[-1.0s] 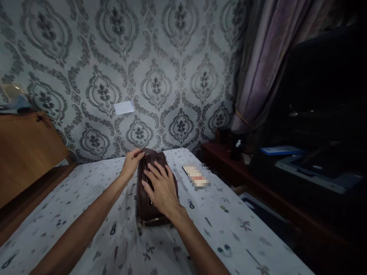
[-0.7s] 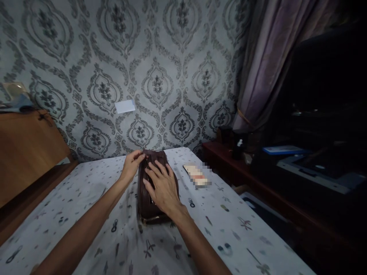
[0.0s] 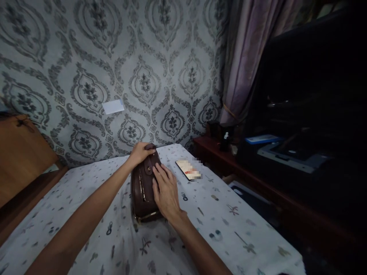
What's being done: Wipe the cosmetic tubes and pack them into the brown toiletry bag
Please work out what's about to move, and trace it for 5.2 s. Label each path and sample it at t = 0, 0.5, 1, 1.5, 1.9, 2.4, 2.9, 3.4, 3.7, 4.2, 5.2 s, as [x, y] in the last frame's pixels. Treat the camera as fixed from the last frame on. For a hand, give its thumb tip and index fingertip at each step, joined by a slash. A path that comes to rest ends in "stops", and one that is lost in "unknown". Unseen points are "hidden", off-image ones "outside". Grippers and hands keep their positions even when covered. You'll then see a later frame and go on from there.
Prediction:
left hand: [155, 151]/[151, 153] [156, 153]/[152, 155] [149, 156]/[149, 152] [139, 158]/[140, 158] [138, 160]/[139, 161] [140, 166]/[139, 168] [158, 158]/[154, 160] [157, 158]/[152, 161] [158, 163]/[152, 165] [149, 164]/[147, 162] [139, 172]/[138, 178]
right hand: [156, 180]/[152, 167] [156, 180]/[151, 168] [153, 182]/[148, 171] [142, 188]/[141, 177] [142, 188]/[140, 177] [143, 187]/[142, 176] [158, 183]/[154, 172] [158, 184]/[152, 170] [162, 181]/[156, 169] [154, 187]/[147, 179] [147, 191]/[144, 180]

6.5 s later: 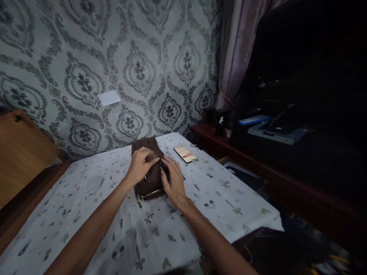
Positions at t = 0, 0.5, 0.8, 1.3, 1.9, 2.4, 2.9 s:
left hand: [158, 157]/[157, 159] [157, 157]/[157, 157] [158, 159]/[159, 158] [159, 163]/[161, 163] [138, 164]/[144, 162] [132, 163]/[139, 163] [133, 167]/[141, 168]
right hand: [164, 171]/[160, 159] [159, 172]/[164, 154] [158, 172]/[164, 154] [158, 171]/[164, 154] [146, 183]/[145, 176] [149, 182]/[144, 174] [150, 181]/[145, 174]

